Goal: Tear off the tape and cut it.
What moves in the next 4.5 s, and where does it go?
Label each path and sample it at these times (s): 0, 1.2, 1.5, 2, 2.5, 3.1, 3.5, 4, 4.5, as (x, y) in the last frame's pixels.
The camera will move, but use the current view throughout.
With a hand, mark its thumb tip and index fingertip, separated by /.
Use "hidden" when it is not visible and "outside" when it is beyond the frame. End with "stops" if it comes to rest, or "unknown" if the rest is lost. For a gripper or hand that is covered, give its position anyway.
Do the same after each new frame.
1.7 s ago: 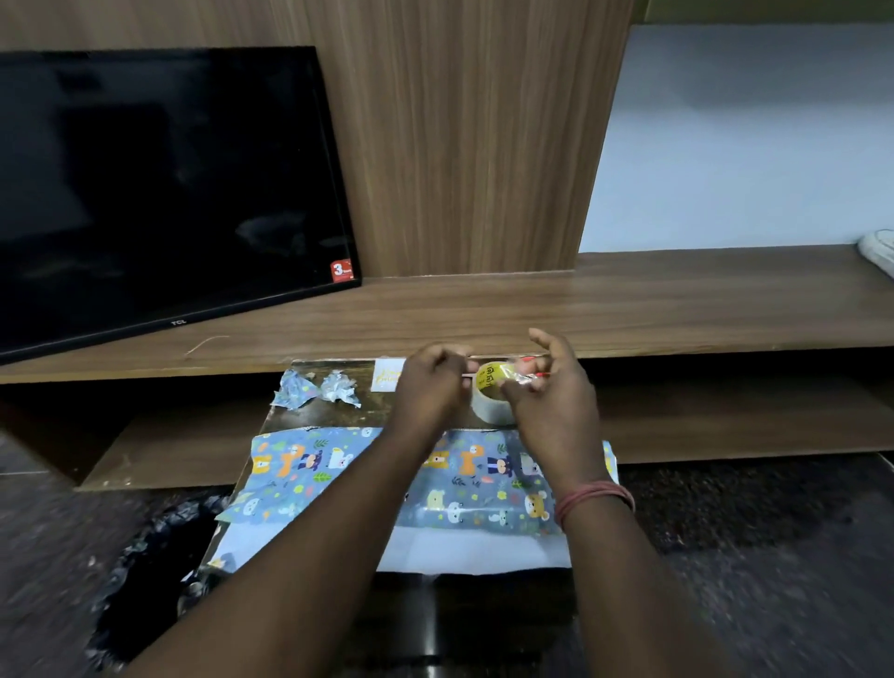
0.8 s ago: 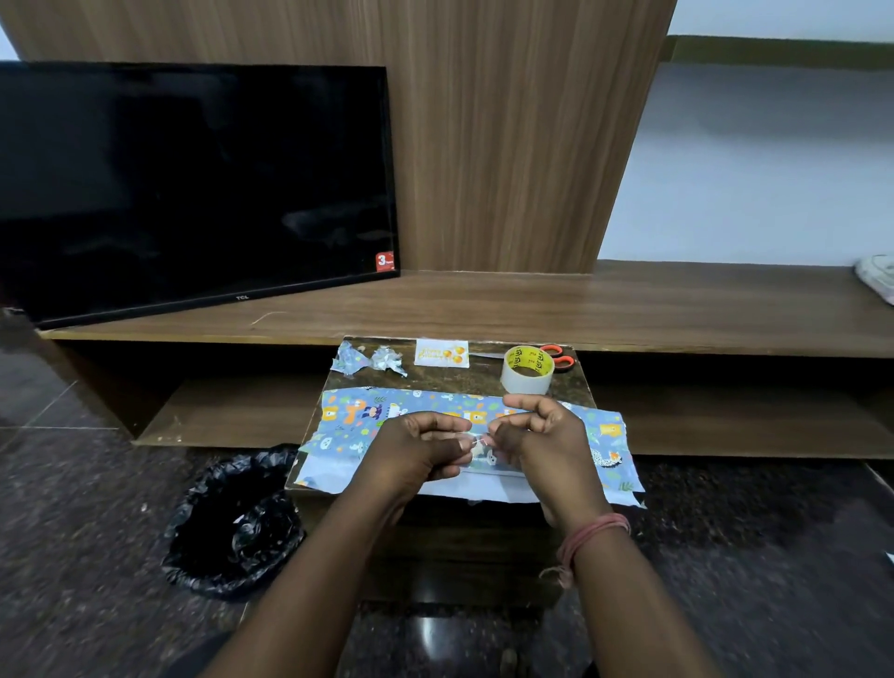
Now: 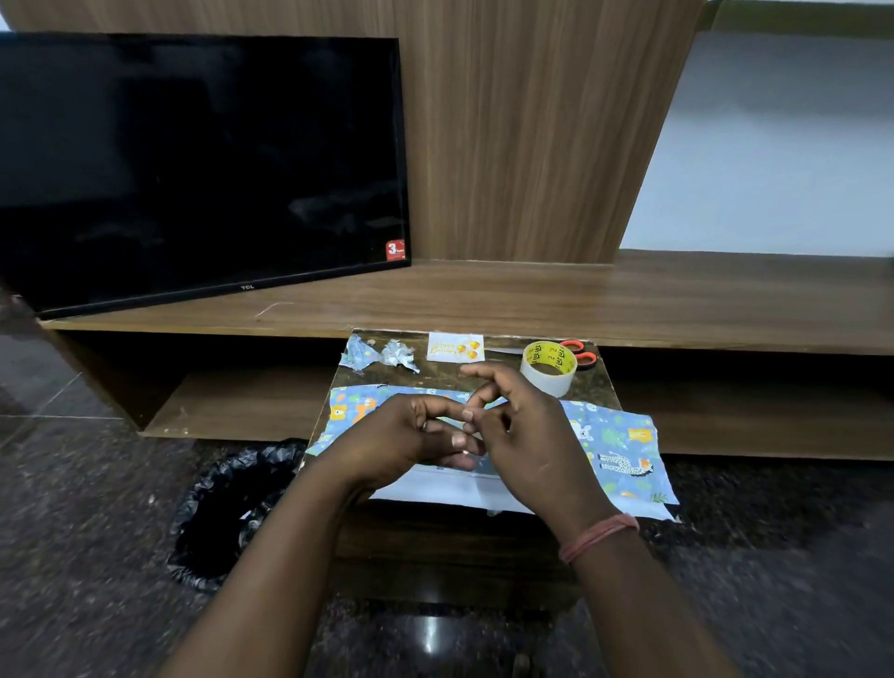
black and red scissors: (562, 352) (562, 352) (561, 347) (556, 352) (504, 346) (458, 390) (460, 397) stops
piece of clear tape: (471, 431) (462, 414) (467, 394) (472, 386) (440, 373) (367, 346) (382, 353) (388, 366) (392, 367)
left hand: (461, 443)/(475, 428) (463, 436)/(484, 414) (472, 420)/(489, 401) (478, 414)/(491, 397) (441, 400)/(453, 380) (362, 366)/(380, 350) (378, 372)/(397, 356) (384, 384)/(406, 375) (389, 385)/(408, 379)
right hand: (486, 412)/(459, 370) (510, 370)/(515, 372) (596, 354)/(580, 353) (577, 358)/(578, 359) (494, 371)/(501, 372) (471, 402)/(468, 420) (481, 410)/(470, 425) (484, 426)/(472, 434) (482, 419)/(466, 429)

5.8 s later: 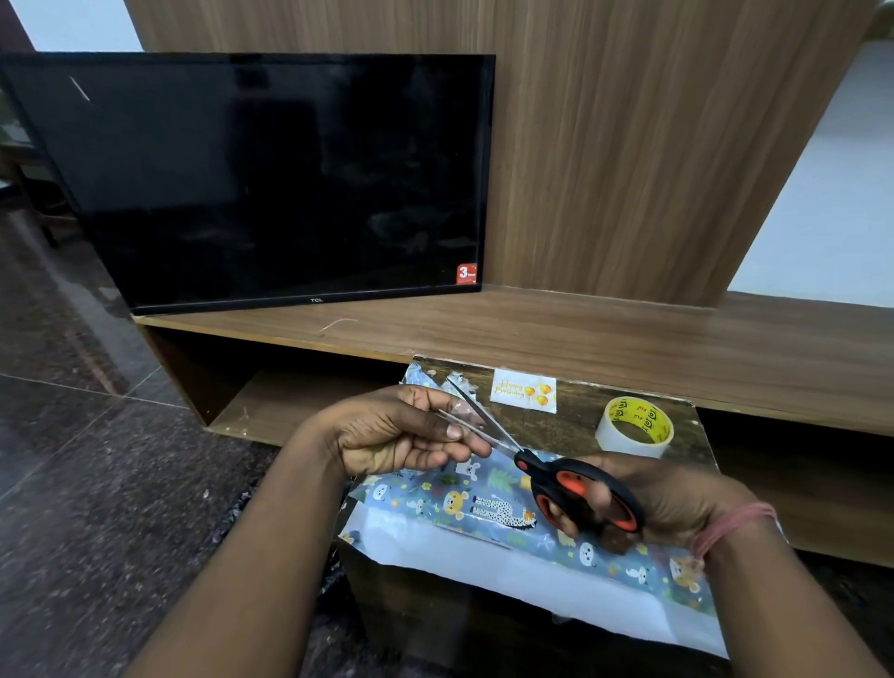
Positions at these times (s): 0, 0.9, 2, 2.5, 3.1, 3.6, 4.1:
black and red scissors: (535, 466) (541, 471) (549, 473) (541, 471) (538, 467) (547, 473) (550, 478)
piece of clear tape: (462, 417) (466, 421) (470, 416) (488, 425) (484, 420) (476, 418) (477, 423)
left hand: (454, 441)/(474, 433) (459, 445)/(480, 435) (459, 440)/(487, 425) (472, 449)/(495, 435) (470, 444)/(499, 426) (462, 443)/(491, 426) (464, 451)/(496, 437)
right hand: (586, 505)/(546, 514) (595, 502)/(563, 520) (568, 494)/(542, 500) (574, 512)/(546, 507) (583, 509)/(566, 508) (589, 519)/(571, 511) (590, 531)/(580, 521)

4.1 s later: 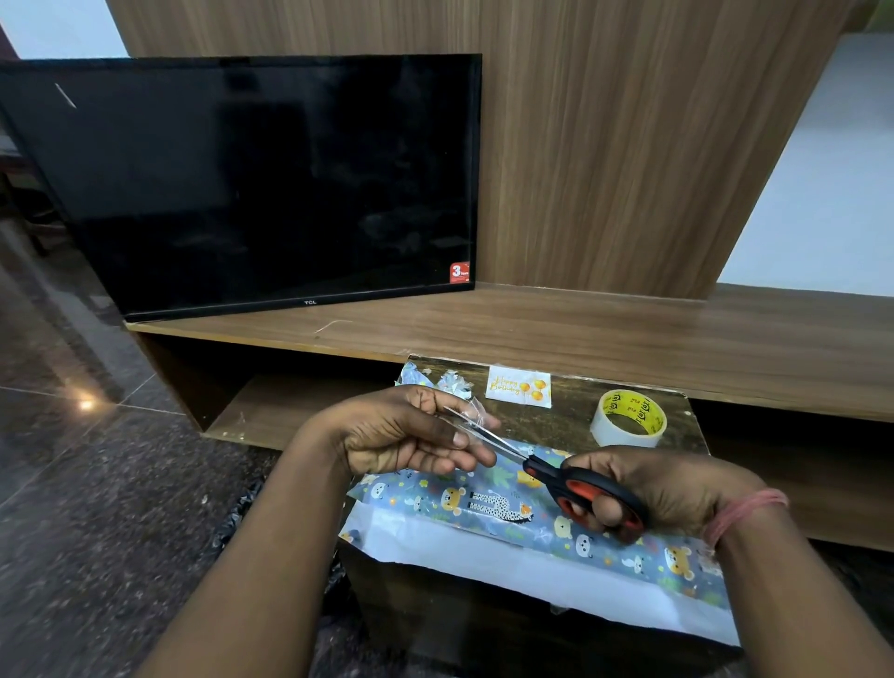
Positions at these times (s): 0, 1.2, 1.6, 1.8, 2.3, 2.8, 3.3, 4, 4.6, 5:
black and red scissors: (545, 471) (555, 465) (557, 470) (556, 467) (569, 459) (584, 449) (647, 391) (694, 426) (685, 434) (681, 401)
piece of clear tape: (472, 419) (471, 418) (480, 423) (486, 423) (469, 416) (463, 390) (476, 394) (513, 421) (512, 425) (526, 461)
left hand: (460, 448)/(491, 433) (465, 439)/(484, 429) (471, 446)/(500, 432) (478, 447)/(506, 434) (464, 436)/(497, 422) (463, 406)/(481, 394) (481, 410)/(502, 384) (511, 437)/(539, 413) (513, 440)/(540, 417) (527, 473)/(547, 455)
right hand: (585, 522)/(575, 512) (627, 500)/(569, 515) (609, 518)/(563, 515) (624, 550)/(565, 522) unknown

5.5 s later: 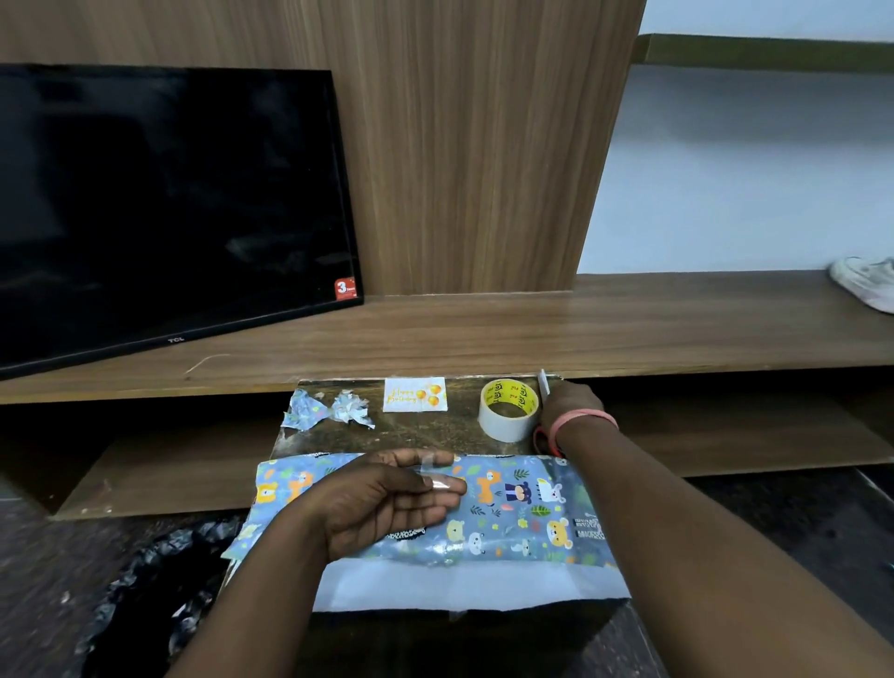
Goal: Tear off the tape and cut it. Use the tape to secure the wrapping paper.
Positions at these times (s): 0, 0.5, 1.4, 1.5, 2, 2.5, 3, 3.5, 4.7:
black and red scissors: (545, 403) (555, 426) stops
piece of clear tape: (433, 474) (439, 532) (425, 592) (426, 579) (483, 535) (515, 481) (487, 466) (460, 451) hidden
left hand: (429, 488)/(451, 465) (437, 549)/(458, 475) (420, 622)/(426, 533) (402, 595)/(411, 529) (408, 539)/(419, 513) (394, 558)/(414, 525) (397, 567)/(419, 531) (287, 504)/(291, 516) (320, 525)/(254, 512)
right hand: (554, 415)/(557, 410) (430, 504)/(444, 469) (432, 576)/(432, 581) (441, 544)/(439, 556) (478, 545)/(481, 527) (503, 513)/(516, 447) (471, 545)/(455, 445) (473, 534)/(467, 434) (463, 570)/(522, 436)

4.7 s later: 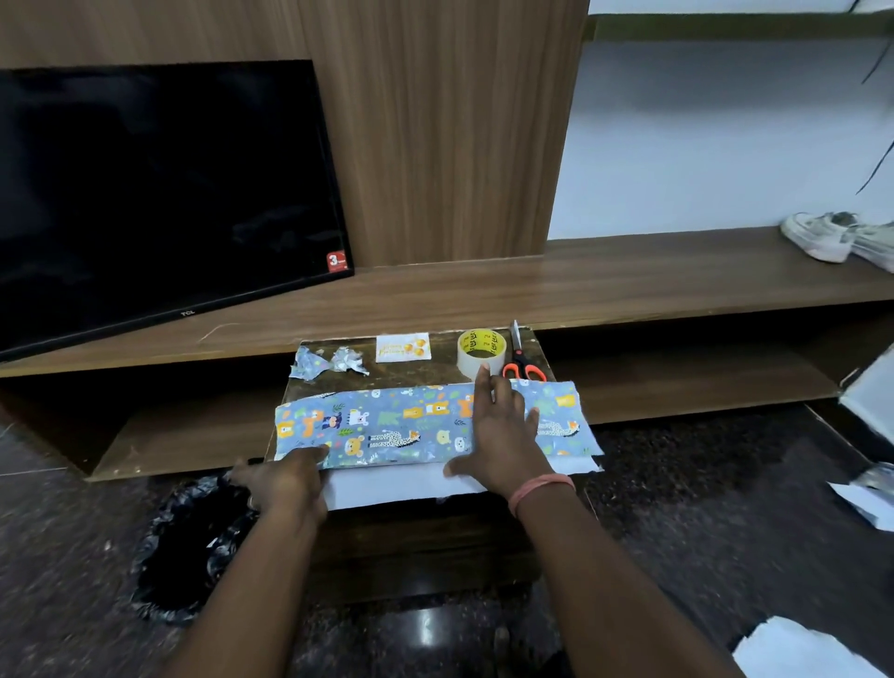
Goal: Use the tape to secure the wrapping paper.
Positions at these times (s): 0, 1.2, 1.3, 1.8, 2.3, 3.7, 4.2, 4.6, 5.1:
piece of clear tape: hidden hidden hidden (442, 412) (421, 452) (420, 450) (421, 447) stops
left hand: (328, 450)/(272, 446) (325, 450)/(283, 425) (330, 448)/(336, 414) (405, 458)/(399, 455) (399, 460)/(395, 459) (404, 457)/(396, 460) (403, 457)/(396, 460) (405, 454)/(395, 461) (398, 462)/(395, 461)
right hand: (443, 467)/(487, 365) (423, 463)/(420, 378) (428, 460)/(425, 376) (448, 427)/(462, 354) (435, 454)/(430, 390) (429, 456)/(432, 447) (429, 457)/(435, 448) (429, 432)/(450, 440) (418, 463)/(449, 428)

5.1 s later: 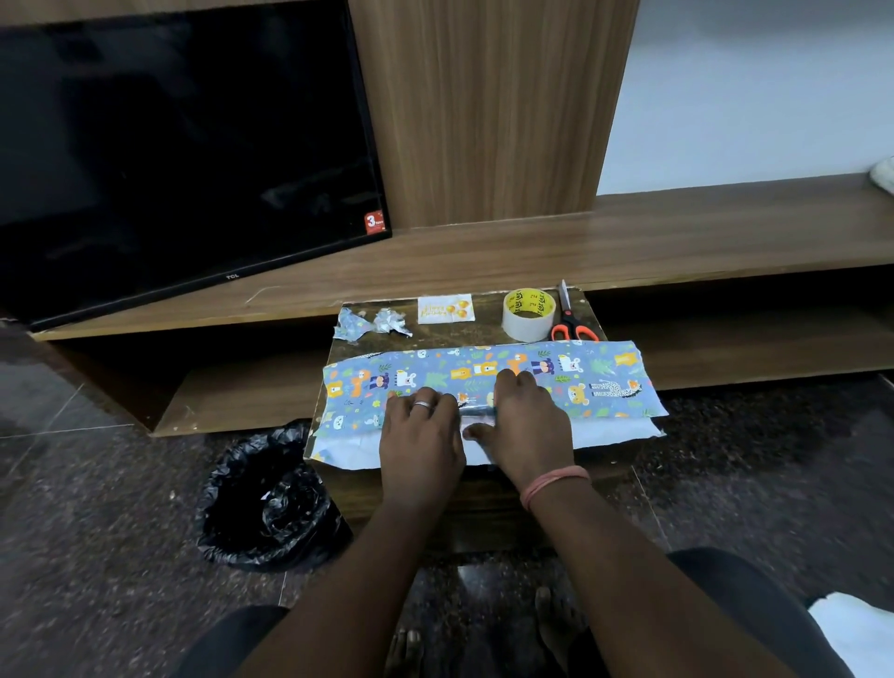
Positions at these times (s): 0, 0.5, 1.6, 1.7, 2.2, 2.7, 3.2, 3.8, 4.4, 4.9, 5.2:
blue animal-print wrapping paper: (481, 398) (481, 399) (483, 396) (483, 396) (483, 398) (485, 399) (484, 399) (484, 388) (485, 386) (481, 380) (486, 379)
left hand: (447, 423)/(443, 421) (457, 416)/(443, 416) (496, 465)/(463, 384) (483, 467)/(463, 380) (467, 418)/(463, 390) (475, 413)/(461, 395) (469, 465)/(470, 389) (445, 412)/(449, 411) (380, 404)/(387, 409) (366, 387)/(376, 390) (383, 370)/(374, 380)
right hand: (468, 424)/(499, 388) (496, 408)/(508, 404) (479, 449)/(470, 392) (477, 452)/(470, 387) (473, 402)/(481, 378) (464, 387)/(492, 389) (502, 484)/(493, 406) (543, 403)/(527, 401) (554, 391)/(537, 394) (529, 362)/(545, 369) (528, 361)/(545, 366)

